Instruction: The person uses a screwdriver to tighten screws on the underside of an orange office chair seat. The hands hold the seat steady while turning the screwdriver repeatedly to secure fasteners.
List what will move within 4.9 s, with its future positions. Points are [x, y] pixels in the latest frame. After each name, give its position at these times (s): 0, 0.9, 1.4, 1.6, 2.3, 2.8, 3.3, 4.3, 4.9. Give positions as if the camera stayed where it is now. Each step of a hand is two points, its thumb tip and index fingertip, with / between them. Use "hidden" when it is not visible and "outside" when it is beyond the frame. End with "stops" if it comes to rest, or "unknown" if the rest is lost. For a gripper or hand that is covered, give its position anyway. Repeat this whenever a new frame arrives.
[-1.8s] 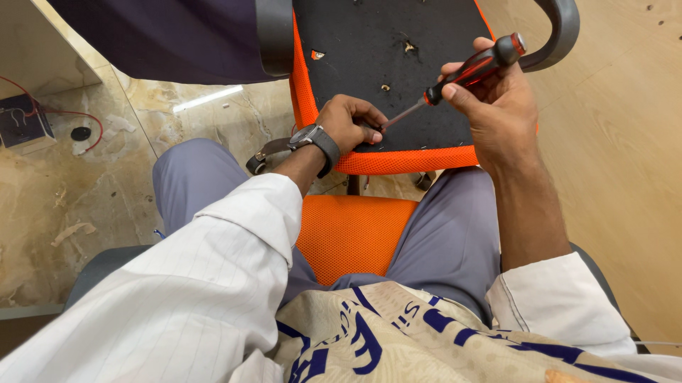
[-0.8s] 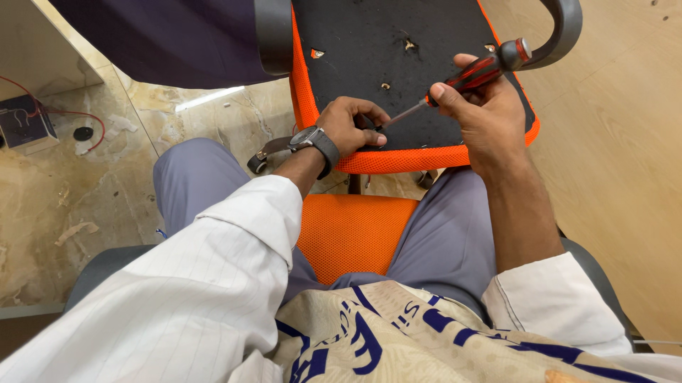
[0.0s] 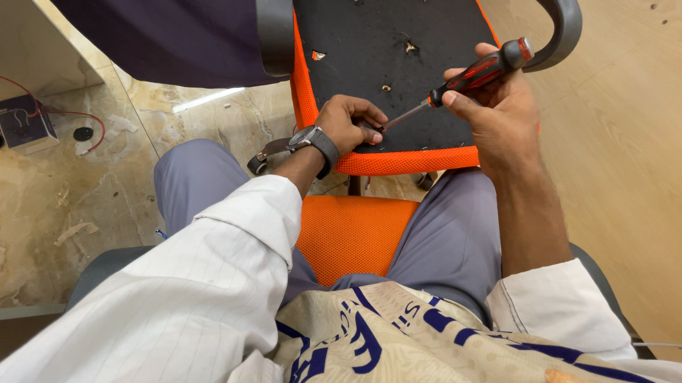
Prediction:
left hand: [381, 138]/[386, 121] [384, 144]/[384, 121] [383, 144]/[377, 123] [383, 141]/[391, 115] [381, 137]/[380, 127] [384, 139]/[374, 130] [387, 145]/[377, 129] [393, 147]/[376, 132] [387, 145]/[374, 131]
right hand: [450, 97]/[481, 50] [442, 84]/[459, 61] [453, 80]/[473, 57] [451, 88]/[485, 46] [456, 93]/[498, 39] [455, 82]/[488, 52] [447, 78]/[469, 61] [449, 85]/[475, 48] [454, 98]/[482, 54]

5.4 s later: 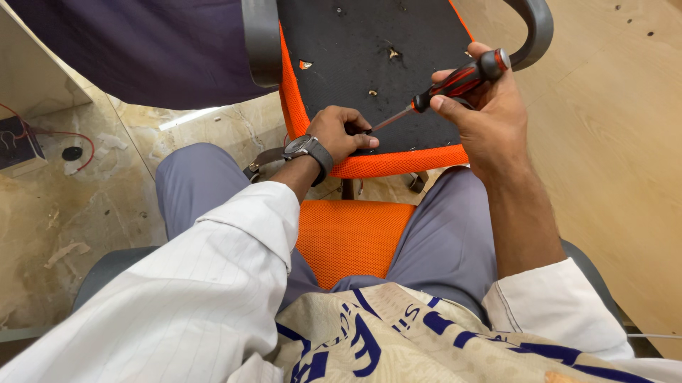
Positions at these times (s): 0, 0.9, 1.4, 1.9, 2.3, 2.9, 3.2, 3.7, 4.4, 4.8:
right hand: [435, 103]/[471, 49] [436, 78]/[442, 64] [430, 90]/[448, 52] [435, 95]/[448, 59] [431, 89]/[440, 72] [435, 102]/[459, 73] [437, 103]/[468, 53] [432, 83]/[462, 55] [433, 81]/[448, 52] [450, 99]/[464, 52]

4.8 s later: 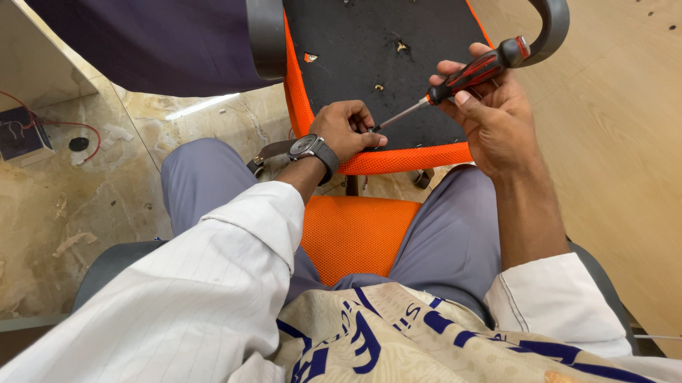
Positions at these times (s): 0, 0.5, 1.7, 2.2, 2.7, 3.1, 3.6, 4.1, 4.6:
red and black screwdriver: [455, 84] [454, 80] [438, 72] [444, 76] stops
left hand: [383, 142]/[367, 131] [374, 130]/[379, 122] [382, 148]/[374, 134] [380, 139]/[378, 124] [383, 141]/[374, 124] [378, 134]/[378, 127] stops
right hand: [460, 96]/[476, 48] [443, 84]/[455, 59] [414, 78]/[434, 65] [416, 80]/[439, 66] [424, 78]/[441, 58] [432, 86]/[447, 51] [442, 90]/[454, 47] [443, 88]/[457, 47] [435, 88]/[451, 57]

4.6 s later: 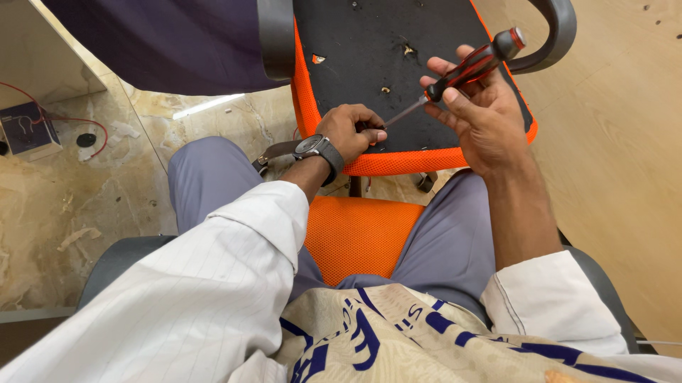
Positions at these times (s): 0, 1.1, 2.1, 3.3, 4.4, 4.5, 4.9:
red and black screwdriver: [454, 80] [466, 88] [459, 87] [461, 90] [444, 82] stops
right hand: [446, 92]/[463, 61] [463, 85]/[481, 57] [441, 78]/[467, 69] [453, 97]/[473, 51] [441, 89]/[462, 49] [445, 86]/[460, 41] [427, 72]/[452, 63]

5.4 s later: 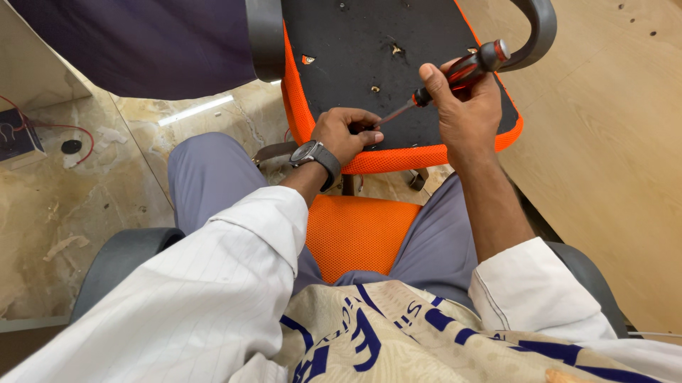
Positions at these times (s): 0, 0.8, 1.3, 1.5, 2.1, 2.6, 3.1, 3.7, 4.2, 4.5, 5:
red and black screwdriver: [442, 84] [444, 80] [441, 79] [434, 73] [441, 78] [444, 86] [444, 86] [445, 88] [441, 83] [448, 87] [441, 89]
right hand: [425, 71]/[444, 72] [435, 79]/[450, 50] [423, 68]/[442, 59] [429, 92]/[449, 45] [431, 88]/[443, 56] [419, 85]/[430, 78] [432, 83]/[456, 61] [429, 83]/[452, 65] [433, 84]/[453, 58] [446, 87]/[461, 53] [428, 85]/[449, 69]

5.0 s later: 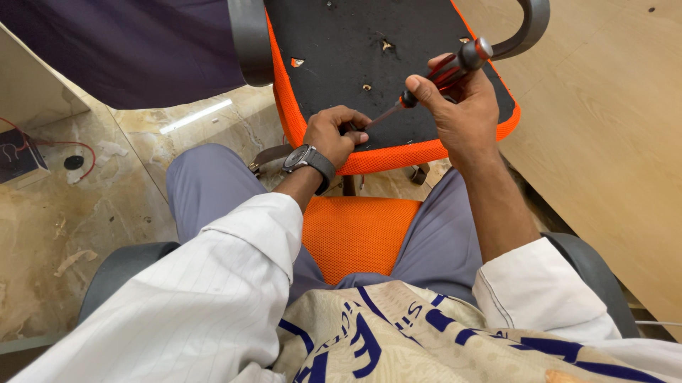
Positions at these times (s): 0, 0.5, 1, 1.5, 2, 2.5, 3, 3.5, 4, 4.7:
right hand: [414, 82]/[434, 65] [419, 74]/[444, 42] [427, 73]/[444, 45] [417, 82]/[435, 44] [418, 88]/[432, 50] [424, 75]/[453, 38] [431, 81]/[442, 46] [432, 89]/[441, 54] [435, 83]/[446, 49] [431, 78]/[444, 46]

